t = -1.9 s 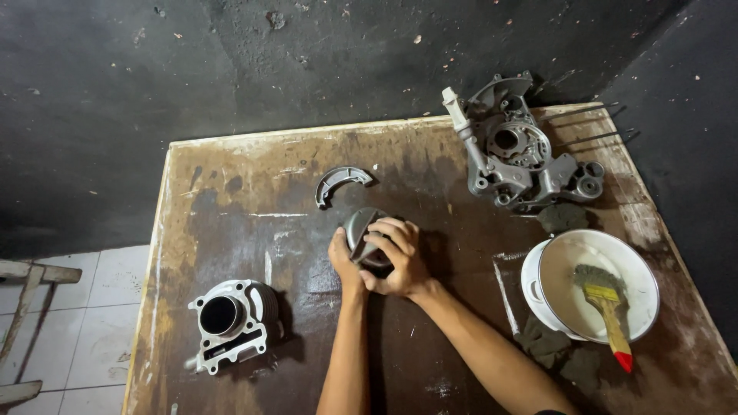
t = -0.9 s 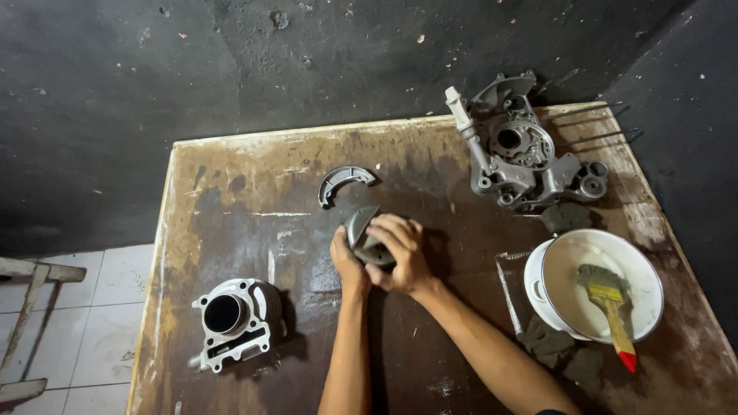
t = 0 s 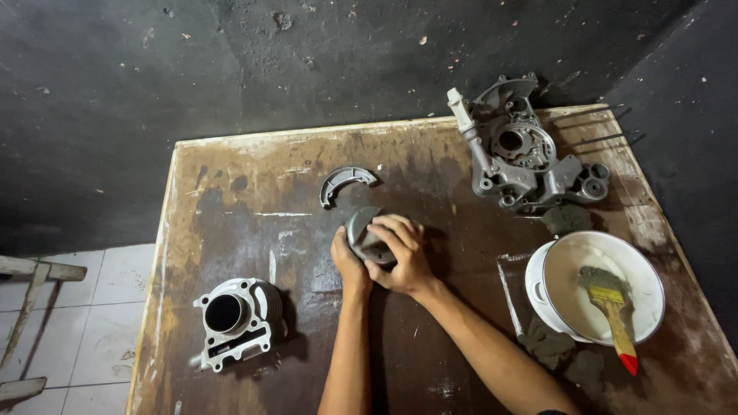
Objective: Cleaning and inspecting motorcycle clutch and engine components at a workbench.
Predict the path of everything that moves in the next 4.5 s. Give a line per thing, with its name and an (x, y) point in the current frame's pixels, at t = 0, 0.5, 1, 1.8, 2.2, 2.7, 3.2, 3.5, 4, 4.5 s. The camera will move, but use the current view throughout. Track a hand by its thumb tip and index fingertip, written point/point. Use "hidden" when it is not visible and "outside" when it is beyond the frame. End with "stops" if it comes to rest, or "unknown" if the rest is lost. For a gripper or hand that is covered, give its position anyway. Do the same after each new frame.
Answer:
round grey metal clutch drum: (369, 235) (370, 232) (368, 235) (370, 234) (370, 234) (368, 231) (364, 225) (364, 225) (363, 223) (363, 209)
small dark piece of sandpaper: (374, 237) (378, 225) (371, 237) (386, 230) (392, 234) (386, 233) (382, 229) (384, 230) (381, 232) (383, 217)
left hand: (338, 230)/(356, 222) (337, 228)/(348, 222) (337, 230)/(350, 224) (338, 229)/(356, 223) (336, 228)/(354, 223) (336, 228)/(354, 221) (330, 227)/(351, 217) (332, 229)/(351, 220) (333, 228)/(350, 219) (362, 224)/(360, 208)
right hand: (366, 258)/(374, 225) (358, 259)/(377, 220) (360, 260)/(371, 230) (362, 259)/(383, 220) (360, 260)/(386, 223) (361, 259)/(385, 231) (363, 255)/(380, 227) (365, 253)/(382, 224) (368, 251)/(381, 230) (378, 243)/(387, 214)

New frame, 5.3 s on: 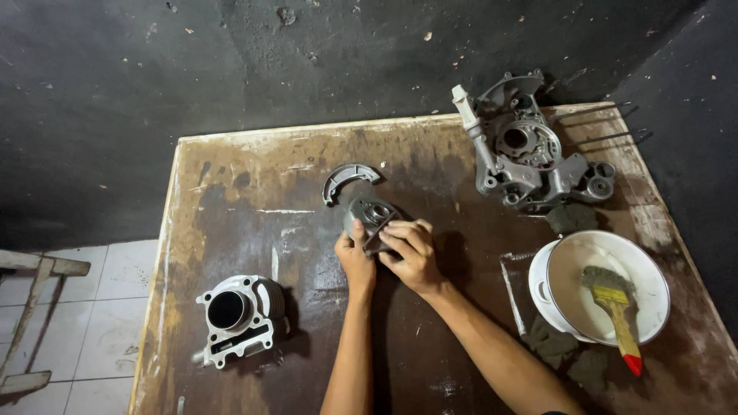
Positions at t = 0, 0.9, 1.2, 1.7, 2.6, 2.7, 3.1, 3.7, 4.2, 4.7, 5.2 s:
small dark piece of sandpaper: (382, 232) (390, 230) (388, 228) (381, 228) (384, 226) (388, 220) (391, 213) (384, 208) (385, 225) (395, 227) (400, 221)
left hand: (355, 222)/(368, 224) (352, 221)/(368, 223) (351, 221)/(368, 224) (348, 221)/(366, 226) (347, 222)/(365, 225) (346, 221)/(364, 226) (347, 222)/(366, 225) (344, 222)/(367, 224) (344, 223)/(366, 230) (349, 223)/(367, 225) (392, 232)/(382, 221)
right hand: (382, 250)/(384, 232) (380, 251)/(390, 227) (385, 247)/(393, 226) (383, 248)/(384, 227) (382, 250)/(387, 227) (381, 252)/(388, 217) (382, 251)/(391, 214) (381, 251)/(386, 210) (386, 246)/(386, 228) (390, 241)/(398, 221) (394, 232)/(401, 211)

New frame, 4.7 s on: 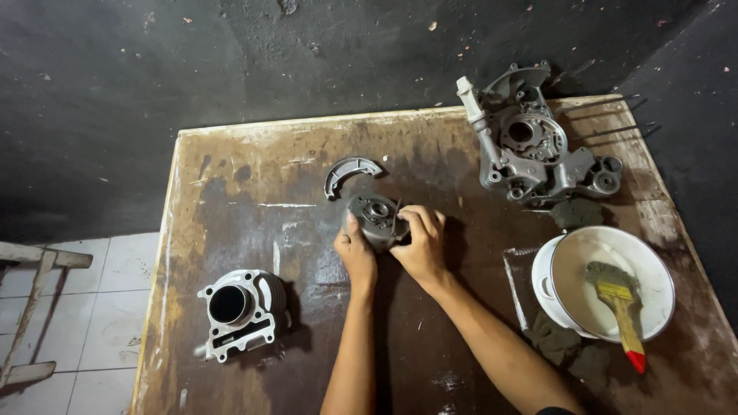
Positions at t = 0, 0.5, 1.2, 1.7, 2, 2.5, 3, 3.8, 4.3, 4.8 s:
round grey metal clutch drum: (377, 220) (377, 207) (378, 220) (379, 215) (382, 216) (380, 216) (379, 212) (379, 211) (381, 206) (377, 205)
left hand: (350, 217)/(369, 219) (394, 226)/(384, 215) (362, 220)/(376, 226) (388, 228)/(388, 221) (394, 232)/(393, 224) (399, 237)/(396, 227) (396, 234)/(391, 221) (399, 237)/(390, 221) (381, 227)/(386, 222) (388, 229)/(391, 221)
right hand: (392, 236)/(400, 215) (397, 226)/(403, 205) (395, 233)/(401, 207) (395, 229)/(404, 210) (399, 227)/(403, 208) (405, 228)/(404, 210) (401, 226)/(402, 210) (396, 232)/(400, 207) (397, 236)/(392, 214) (393, 231)/(398, 208)

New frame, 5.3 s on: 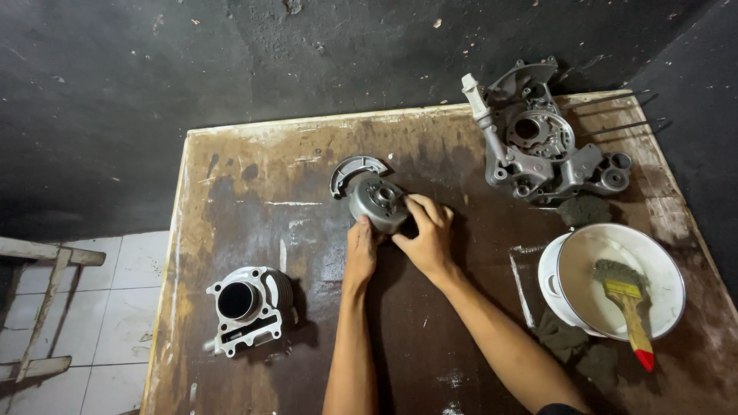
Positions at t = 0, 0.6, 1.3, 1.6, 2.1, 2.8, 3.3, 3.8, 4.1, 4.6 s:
small dark piece of sandpaper: (401, 202) (389, 220) (392, 217) (385, 224) (397, 204) (393, 208) (395, 207) (411, 201) (409, 202) (408, 194)
left hand: (362, 217)/(387, 226) (360, 219)/(381, 225) (353, 215)/(378, 218) (352, 215)/(375, 217) (357, 213)/(378, 224) (374, 218)/(379, 212) (383, 224)/(382, 213) (393, 230)/(390, 221) (394, 230)/(392, 221) (389, 226)/(390, 220)
right hand: (397, 233)/(403, 202) (387, 246)/(392, 214) (386, 239)/(395, 215) (381, 244)/(391, 220) (383, 239)/(399, 210) (383, 244)/(394, 214) (391, 238)/(395, 210) (399, 225)/(409, 204) (399, 224)/(410, 204) (398, 225)/(407, 198)

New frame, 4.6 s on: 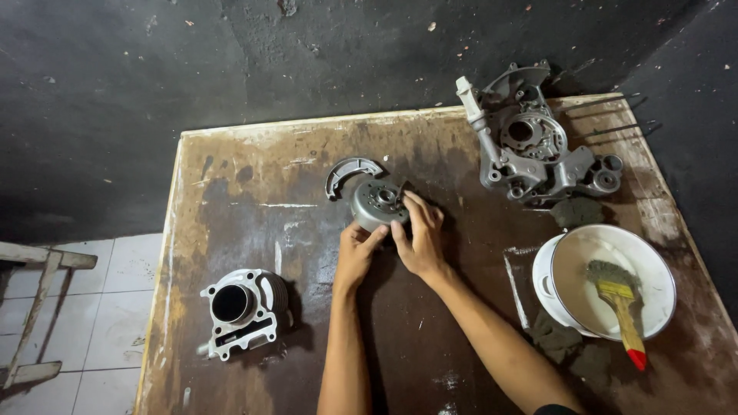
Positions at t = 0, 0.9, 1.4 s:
right hand: (393, 227)/(401, 200) (393, 228)/(403, 203) (380, 243)/(400, 208)

